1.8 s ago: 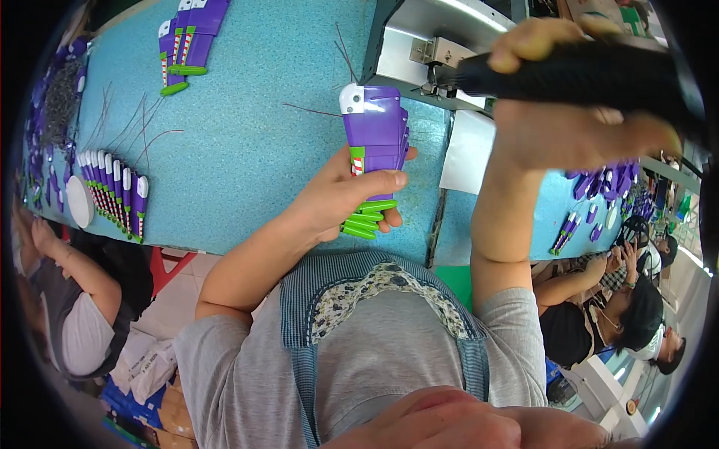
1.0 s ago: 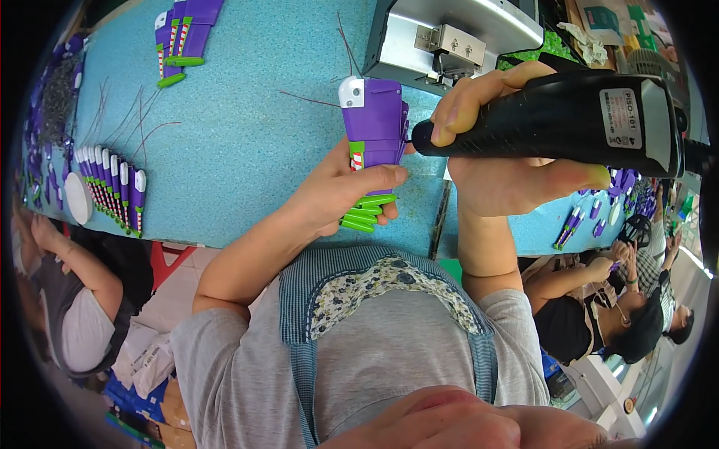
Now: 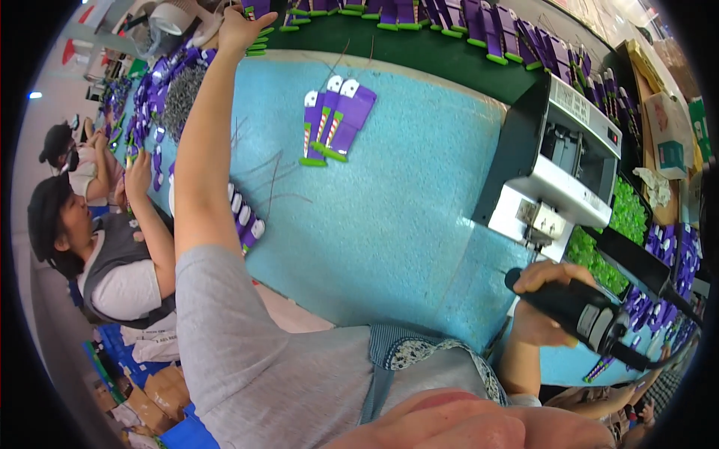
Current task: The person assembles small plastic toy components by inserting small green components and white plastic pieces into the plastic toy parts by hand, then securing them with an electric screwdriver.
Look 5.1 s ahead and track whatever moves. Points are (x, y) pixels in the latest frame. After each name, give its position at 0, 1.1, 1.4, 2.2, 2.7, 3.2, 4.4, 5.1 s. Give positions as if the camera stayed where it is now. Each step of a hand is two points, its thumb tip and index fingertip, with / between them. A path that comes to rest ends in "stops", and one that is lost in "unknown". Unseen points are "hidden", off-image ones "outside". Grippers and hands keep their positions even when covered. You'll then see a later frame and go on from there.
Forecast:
black electric screwdriver: (571, 308) (567, 300) (560, 294) (577, 294) (630, 274) (586, 346) (582, 327) (589, 328)
bunch of purple toy wings: (254, 22) (284, 12) (284, 12) (284, 12) hidden hidden hidden hidden
bunch of purple toy wings: (335, 119) (342, 117) (362, 109) (418, 240) (451, 287) (469, 308) (476, 305) (482, 302)
left hand: (269, 19)/(246, 12) (352, 130)/(310, 112) (383, 120)/(351, 112) (414, 265)/(409, 230) (465, 302)/(464, 276) (489, 319)/(490, 297) (497, 319)/(499, 294) (500, 320)/(500, 288)
right hand: (570, 358)/(574, 261) (561, 312)/(558, 262) (555, 335)/(557, 249) (572, 336)/(567, 249) (642, 342)/(631, 210) (603, 404)/(598, 300) (605, 384)/(588, 281) (621, 391)/(605, 288)

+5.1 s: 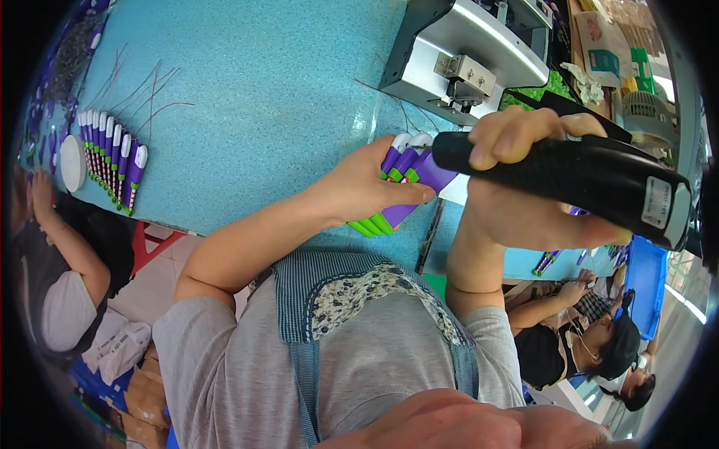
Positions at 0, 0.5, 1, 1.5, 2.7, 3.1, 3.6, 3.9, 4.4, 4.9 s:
black electric screwdriver: (567, 175) (545, 167) (585, 149) (568, 149) (569, 132) (588, 136) (559, 140) (563, 162) (514, 163) (518, 173)
bunch of purple toy wings: (404, 184) (400, 186) (386, 166) (387, 165) (383, 161) (381, 161) (376, 157) (379, 164) (241, 45) hidden
left hand: (433, 198)/(423, 165) (433, 203)/(425, 166) (410, 181)/(400, 149) (411, 177)/(404, 147) (410, 169)/(408, 148) (406, 168)/(406, 147) (403, 166)/(402, 145) (403, 176)/(401, 151) (253, 56)/(254, 33) unknown
right hand: (622, 255)/(583, 114) (593, 242)/(534, 104) (634, 235)/(607, 95) (614, 225)/(567, 96) (621, 207)/(558, 72) (629, 211)/(584, 90) (602, 209)/(532, 81) (602, 230)/(554, 103) (540, 203)/(501, 117) (509, 171)/(500, 135)

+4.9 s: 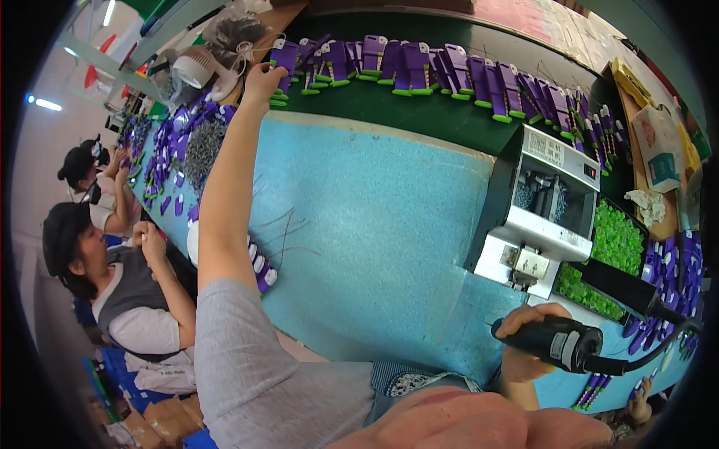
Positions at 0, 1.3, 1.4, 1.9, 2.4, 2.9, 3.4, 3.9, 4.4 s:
black electric screwdriver: (550, 340) (555, 332) (557, 334) (561, 335) (559, 330) (557, 327) (556, 323) (552, 339) (550, 335)
bunch of purple toy wings: (281, 70) (290, 50) (275, 47) (273, 50) (297, 51) (295, 48) (297, 54) (301, 53) (294, 51)
left hand: (287, 72)/(282, 68) (283, 55)/(277, 45) (267, 48)/(261, 40) (257, 44)/(249, 33) (295, 46)/(283, 48) (291, 44)/(288, 45) (286, 50)/(272, 48) (309, 62)/(311, 55) (309, 66)/(311, 55)
right hand: (540, 341)/(544, 307) (570, 345)/(554, 296) (570, 350)/(557, 301) (574, 348)/(559, 303) (573, 342)/(561, 297) (571, 343)/(559, 299) (568, 346)/(558, 293) (547, 377)/(550, 304) (541, 370)/(543, 300)

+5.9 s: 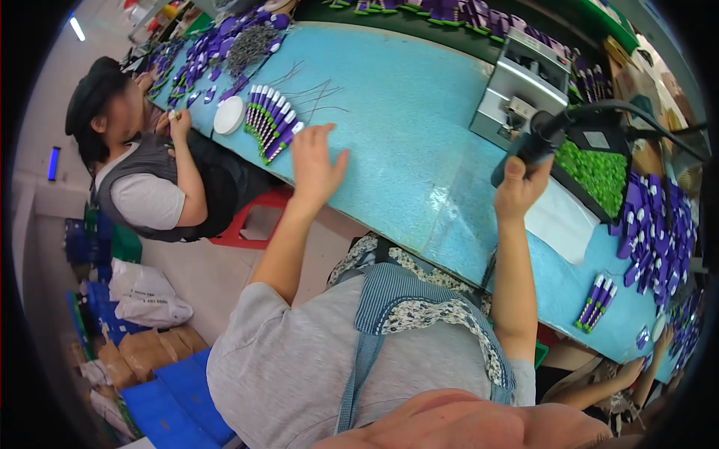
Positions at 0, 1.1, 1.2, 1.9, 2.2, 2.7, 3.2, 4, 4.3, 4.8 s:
black electric screwdriver: (528, 148) (541, 158) (542, 159) (530, 179) (544, 158) (585, 104) (563, 127) (569, 124) (557, 130) (567, 139)
pair of purple toy wings: (283, 139) (328, 142) (330, 142) (457, 160) (440, 132) (464, 169) stops
left hand: (342, 153)/(333, 127) (344, 145)/(324, 117) (345, 147)/(326, 118) (454, 176)/(479, 172) (451, 140)/(451, 129) (484, 170)/(483, 161) (490, 175)/(489, 163) stops
right hand: (509, 162)/(531, 134) (529, 169)/(536, 141) (529, 168)/(537, 141) (468, 186)/(505, 142) (536, 176)/(530, 137) (634, 148)/(576, 63) (611, 172)/(550, 93) (628, 166)/(562, 80) (606, 180)/(546, 93) (625, 179)/(564, 93)

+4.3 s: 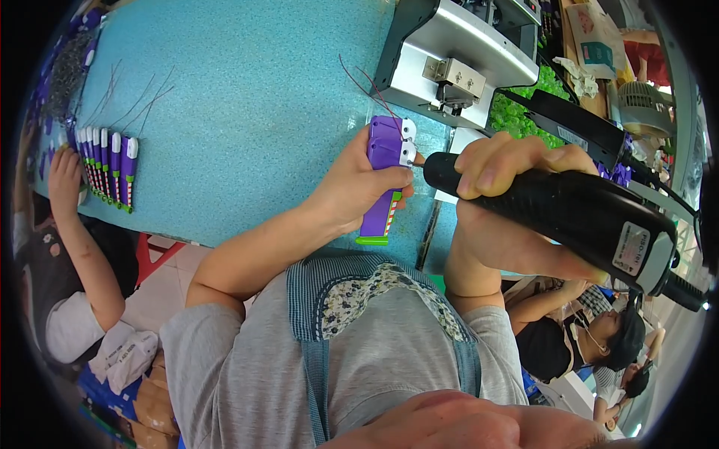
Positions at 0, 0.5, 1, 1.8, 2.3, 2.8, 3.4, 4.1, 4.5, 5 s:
black electric screwdriver: (556, 211) (563, 212) (504, 165) (571, 185) (545, 190) (577, 160) (545, 197) (552, 205) (529, 199) (515, 188)
pair of purple toy wings: (386, 178) (386, 178) (382, 213) (393, 194) (397, 200) (397, 185) (394, 190) (322, 81) (349, 37) (349, 37)
left hand: (412, 175)/(403, 141) (410, 176)/(403, 141) (386, 211)/(426, 177) (424, 187)/(415, 158) (430, 195)/(422, 166) (430, 169)/(418, 159) (425, 180)/(418, 164) (337, 39)/(339, 62) (324, 30)/(288, 10) (153, 175)/(133, 155)
right hand: (592, 303)/(562, 147) (611, 287)/(589, 149) (410, 187)/(462, 122) (614, 267)/(586, 111) (575, 288)/(546, 137) (625, 253)/(594, 100) (593, 282)/(545, 128) (591, 253)/(562, 157) (581, 239)/(545, 146) (576, 221)/(525, 136)

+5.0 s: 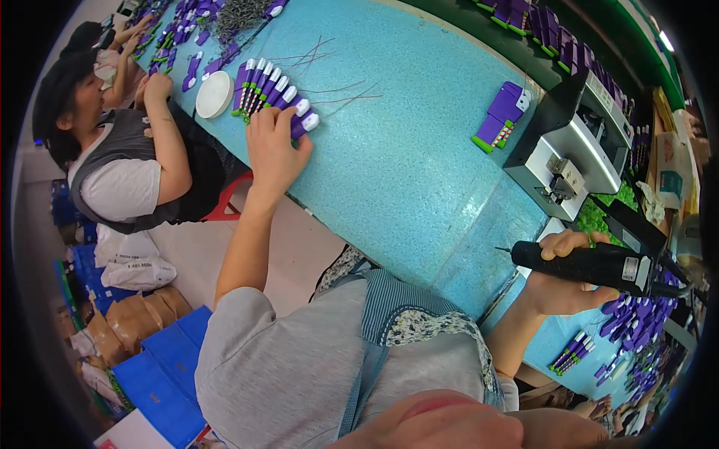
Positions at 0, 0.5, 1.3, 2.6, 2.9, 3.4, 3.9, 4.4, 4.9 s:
black electric screwdriver: (582, 265) (587, 271) (628, 251) (639, 243) (627, 251) (602, 268) (638, 227) (605, 252) (638, 226)
pair of purple toy wings: (292, 126) (352, 160) (461, 208) (496, 233) (493, 231) (493, 232) (494, 242) stops
left hand: (303, 139)/(298, 111) (365, 147)/(339, 110) (469, 220)/(481, 191) (523, 231)/(515, 217) (511, 236)/(512, 212) (510, 237)/(510, 210) (517, 245)/(515, 225) (517, 259)/(518, 235) (521, 248)/(517, 233)
right hand: (617, 301)/(599, 227) (618, 314)/(603, 234) (645, 315)/(642, 209) (661, 314)/(657, 196) (644, 332)/(643, 210) (613, 338)/(612, 226) (654, 300)/(650, 186) (612, 332)/(605, 212) (660, 303)/(657, 187)

